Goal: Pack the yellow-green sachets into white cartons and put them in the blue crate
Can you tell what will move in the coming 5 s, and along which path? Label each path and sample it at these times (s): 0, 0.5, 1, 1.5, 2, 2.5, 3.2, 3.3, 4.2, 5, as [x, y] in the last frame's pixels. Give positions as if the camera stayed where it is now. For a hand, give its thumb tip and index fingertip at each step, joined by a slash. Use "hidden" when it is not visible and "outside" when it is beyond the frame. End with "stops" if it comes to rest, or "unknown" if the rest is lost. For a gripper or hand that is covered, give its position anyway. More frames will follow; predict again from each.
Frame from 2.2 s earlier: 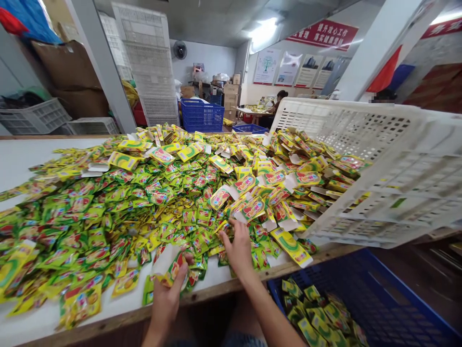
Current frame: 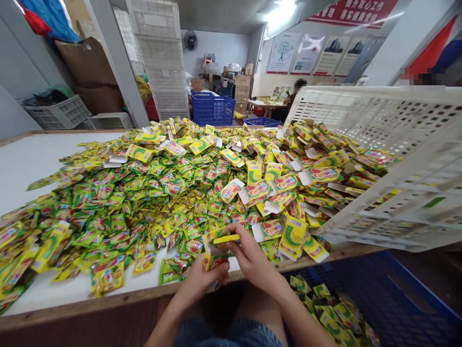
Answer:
yellow-green carton with white flap: [224, 235] [224, 235] [224, 235] [224, 235] [224, 235] [224, 235] [226, 239] [221, 248] [159, 262] [179, 258]
small bunch of yellow-green sachets: hidden hidden hidden hidden hidden hidden hidden hidden [182, 199] [218, 209]
left hand: [229, 264]/[227, 263] [227, 262]/[224, 262] [223, 263]/[220, 246] [209, 261]/[208, 251] [210, 258]/[214, 256] [211, 255]/[215, 250] [222, 256]/[220, 231] [221, 264]/[214, 234] [169, 258]/[171, 249] [187, 255]/[187, 245]
right hand: [231, 241]/[224, 234] [221, 245]/[213, 235] [218, 256]/[215, 251] [223, 255]/[218, 253] [219, 257]/[215, 252] [219, 254]/[215, 249] [241, 255]/[236, 232] [233, 254]/[224, 235] [184, 206]/[180, 205] [221, 203]/[222, 203]

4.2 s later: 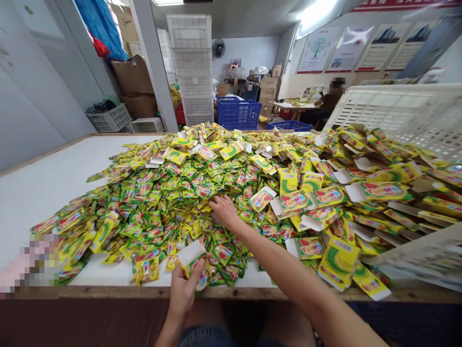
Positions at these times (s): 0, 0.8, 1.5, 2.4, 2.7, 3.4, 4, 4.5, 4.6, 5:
yellow-green carton with white flap: [195, 263] [212, 263] [213, 267] [237, 273] [243, 287] [251, 296] [241, 290] [246, 290] [246, 291] [251, 291]
small bunch of yellow-green sachets: [212, 201] [250, 217] [256, 249] [261, 253] [244, 258] [249, 267] [245, 261] [250, 258] stops
left hand: [203, 261]/[203, 251] [220, 261]/[218, 250] [220, 261]/[215, 245] [251, 269]/[246, 267] [263, 278]/[255, 280] [266, 283]/[259, 277] [262, 289]/[255, 279] [265, 287]/[257, 279] [266, 287]/[258, 281] [268, 288]/[261, 280]
right hand: [214, 209]/[209, 208] [254, 211]/[254, 211] [260, 251]/[262, 252] [264, 244]/[258, 246] [239, 245]/[244, 248] [236, 254]/[251, 258] [249, 263]/[238, 243] [257, 263]/[259, 258] [257, 264]/[261, 263] [264, 260]/[254, 251]

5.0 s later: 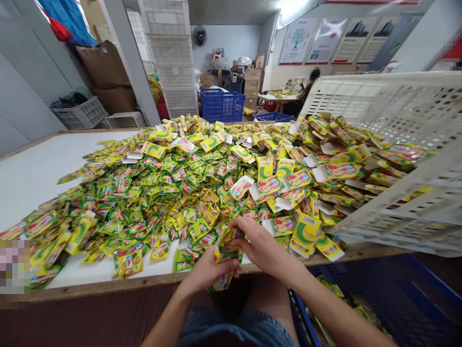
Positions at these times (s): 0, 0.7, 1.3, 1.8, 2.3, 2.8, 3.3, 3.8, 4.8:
yellow-green carton with white flap: [224, 266] [223, 252] [221, 251] [219, 250] [218, 250] [220, 249] [223, 249] [222, 251] [223, 254]
left hand: [240, 262]/[236, 258] [239, 257]/[237, 246] [236, 255]/[235, 241] [233, 255]/[230, 243] [232, 255]/[232, 237] [233, 254]/[231, 237] [216, 253]/[217, 243] [217, 256]/[223, 248] [217, 249]/[221, 245]
right hand: [237, 239]/[228, 232] [233, 240]/[229, 234] [224, 237]/[224, 237] [218, 245]/[219, 246] [212, 246]/[217, 252] [221, 243]/[222, 249] [233, 247]/[232, 237] [232, 248]/[227, 246] [228, 247]/[224, 246]

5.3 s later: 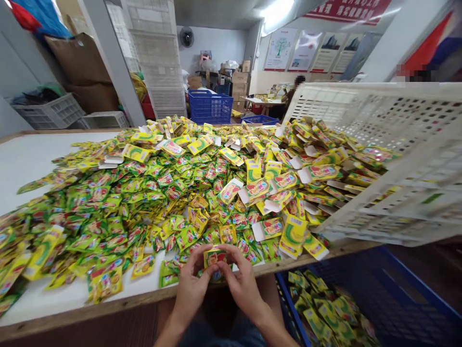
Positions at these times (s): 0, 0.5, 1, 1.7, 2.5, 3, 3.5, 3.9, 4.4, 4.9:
yellow-green carton with white flap: [293, 235] [293, 235] [296, 235] [215, 293] [208, 269] [210, 259] [216, 262] [213, 265] stops
small bunch of yellow-green sachets: hidden hidden hidden hidden [243, 220] [235, 237] [225, 242] [220, 243] [216, 250] hidden
left hand: [216, 265]/[212, 248] [234, 276]/[234, 257] [220, 280]/[224, 274] [222, 274]/[226, 278] [217, 264]/[217, 255] [221, 258]/[218, 244] [228, 264]/[221, 258] [226, 264]/[221, 258] [227, 266]/[222, 256] [227, 265]/[222, 251]
right hand: [223, 263]/[219, 250] [321, 271]/[316, 256] [281, 235]/[309, 231] [242, 259]/[231, 247] [239, 216]/[242, 220] [229, 236]/[232, 227] [221, 247]/[221, 247] [228, 248]/[218, 243] [222, 248]/[221, 249] [214, 264]/[216, 264]

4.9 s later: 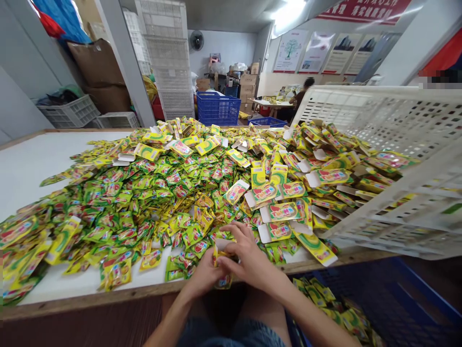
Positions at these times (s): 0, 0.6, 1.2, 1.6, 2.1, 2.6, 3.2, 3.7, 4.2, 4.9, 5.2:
yellow-green carton with white flap: [222, 263] [218, 254] [217, 254] [218, 258] [220, 263] [218, 263] [222, 259] [325, 289] hidden hidden hidden
yellow-green carton with white flap: [315, 246] [315, 246] [315, 246] [315, 246] [315, 246] [315, 246] [315, 246] [315, 246] [324, 249] [216, 271] [199, 256]
left hand: [233, 262]/[228, 249] [228, 256]/[225, 245] [219, 257]/[207, 240] [216, 255]/[217, 253] [216, 261]/[219, 256] [215, 262]/[217, 257] [224, 252]/[215, 238] [238, 257]/[233, 237] [243, 282]/[246, 266] [227, 276]/[230, 261] [214, 258]/[212, 243]
right hand: [220, 260]/[222, 260] [227, 252]/[222, 251] [228, 253]/[226, 245] [225, 252]/[223, 254] [224, 262]/[221, 255] [226, 261]/[221, 257] [230, 255]/[230, 237] [321, 275]/[322, 262] [324, 255]/[334, 246] [223, 221]/[228, 213] [232, 221]/[233, 220]

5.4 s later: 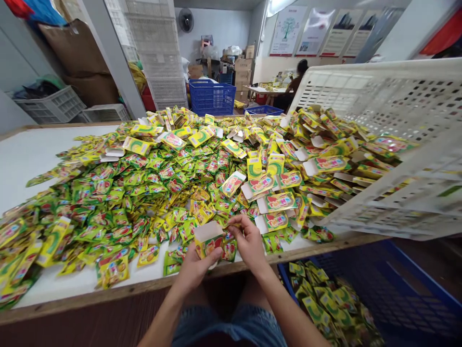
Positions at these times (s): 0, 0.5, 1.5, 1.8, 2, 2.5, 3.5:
yellow-green carton with white flap: [209, 242] [193, 245] [215, 260] [218, 258] [216, 255] [213, 251] [224, 266]
small bunch of yellow-green sachets: [231, 229] [233, 236] [235, 240] [236, 239] [236, 237] [246, 239] [230, 243]
left hand: [221, 248]/[220, 234] [209, 251]/[211, 246] [226, 263]/[220, 251] [227, 266]/[222, 254] [227, 261]/[222, 248] [226, 258]/[222, 248] [238, 267]/[234, 263]
right hand: [231, 226]/[229, 224] [229, 239]/[227, 241] [230, 244]/[230, 239] [232, 244]/[230, 244] [231, 242]/[230, 240] [241, 237]/[240, 234] [227, 247]/[229, 242]

